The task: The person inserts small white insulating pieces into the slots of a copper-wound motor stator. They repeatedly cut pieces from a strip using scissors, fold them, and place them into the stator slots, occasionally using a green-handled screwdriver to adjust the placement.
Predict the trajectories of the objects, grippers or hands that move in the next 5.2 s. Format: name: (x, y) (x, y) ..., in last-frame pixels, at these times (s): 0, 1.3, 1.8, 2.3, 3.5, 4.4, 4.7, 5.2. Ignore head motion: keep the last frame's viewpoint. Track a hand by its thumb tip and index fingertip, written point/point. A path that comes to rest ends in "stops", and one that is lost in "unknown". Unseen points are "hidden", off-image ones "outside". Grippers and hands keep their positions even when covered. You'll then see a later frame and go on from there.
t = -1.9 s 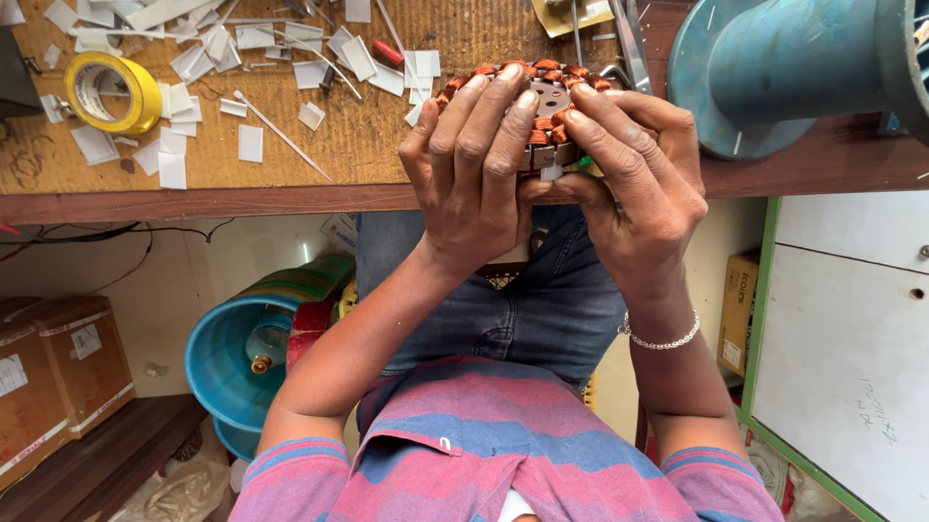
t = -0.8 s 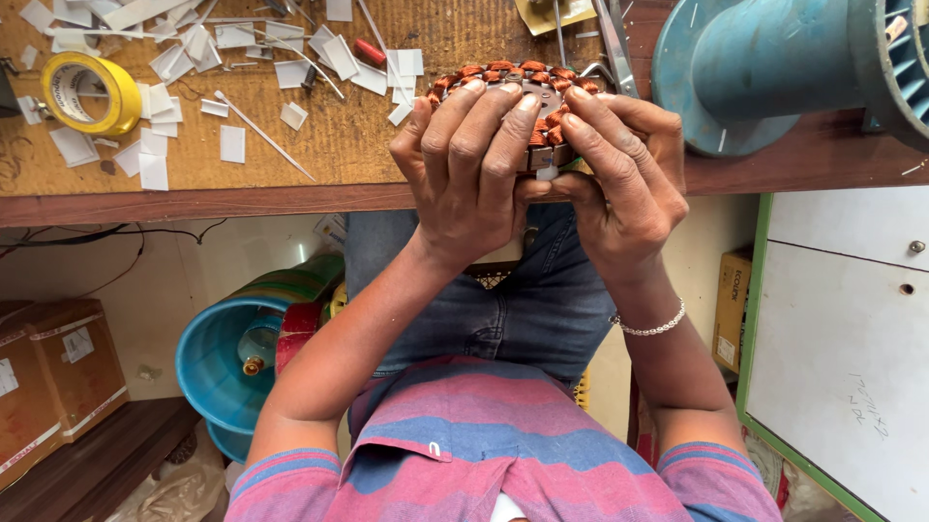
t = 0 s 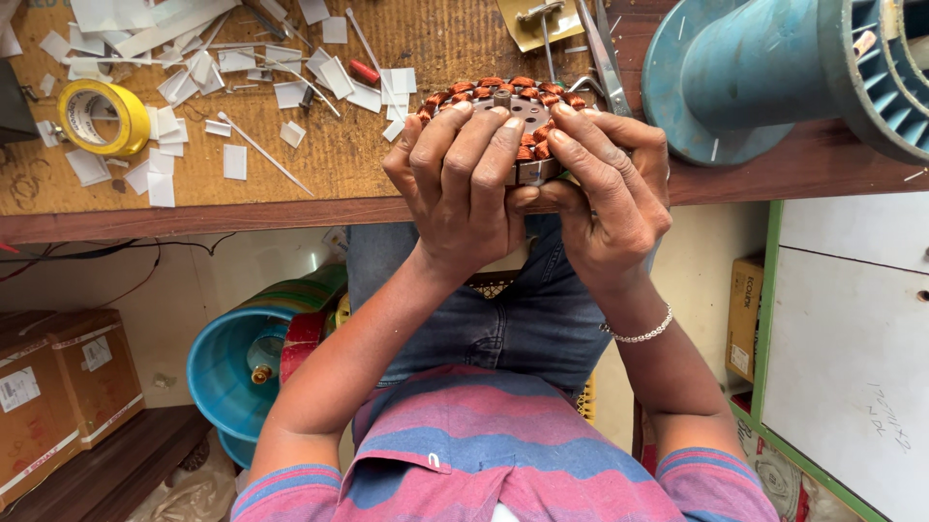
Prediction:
green-handled screwdriver: (564, 172) (564, 172) (565, 123) (565, 76) (676, 221) (642, 219) (638, 193) (630, 199)
left hand: (529, 181)/(513, 126) (543, 174)/(520, 124) (549, 181)/(513, 133) (542, 183)/(507, 139) (555, 195)/(527, 143) (549, 194)/(550, 139) (537, 194)/(540, 138) (530, 197)/(536, 140)
right hand: (526, 184)/(554, 131) (564, 180)/(580, 117) (600, 125)/(600, 90) (600, 113)/(577, 77) (689, 229)/outside (597, 223)/(656, 187) (576, 196)/(609, 158) (584, 193)/(620, 151)

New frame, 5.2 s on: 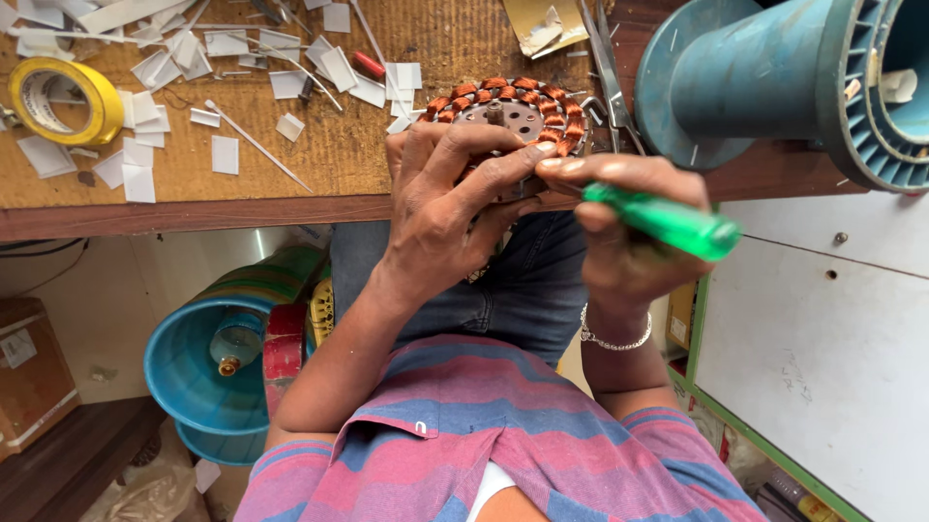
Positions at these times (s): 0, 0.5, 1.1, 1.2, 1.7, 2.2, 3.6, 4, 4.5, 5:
copper-wound motor stator: (501, 130) (507, 129) (507, 129) (504, 130) (520, 124) (509, 129) (501, 132) (505, 95) (506, 76) (504, 120)
green-handled screwdriver: (639, 210) (670, 155) (656, 188) (698, 196) (747, 220) (696, 213) (734, 181) (548, 52) stops
left hand: (532, 201)/(544, 147) (539, 200)/(546, 147) (534, 193)/(545, 146) (533, 199)/(549, 146) (492, 167)/(504, 126) (509, 167)/(522, 112) (501, 162)/(531, 121) (507, 129)/(525, 66) (504, 113)/(517, 37) (509, 140)/(543, 84)
right hand: (599, 207)/(629, 163) (625, 177)/(648, 124) (612, 187)/(634, 141) (668, 201)/(674, 152) (746, 229)/(728, 189) (676, 226)/(693, 170) (670, 167)/(677, 141) (624, 116)/(655, 71) (542, 104)/(541, 61) (552, 118)/(566, 128)

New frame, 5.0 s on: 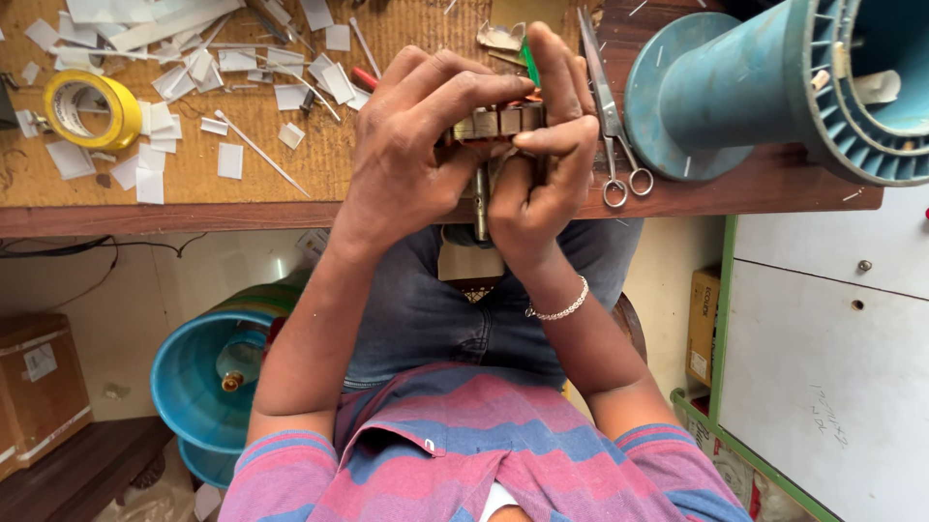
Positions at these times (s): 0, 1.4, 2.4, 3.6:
right hand: (528, 115)/(536, 118) (640, 213)/(650, 199) (631, 209)/(642, 196) (620, 215)/(619, 208)

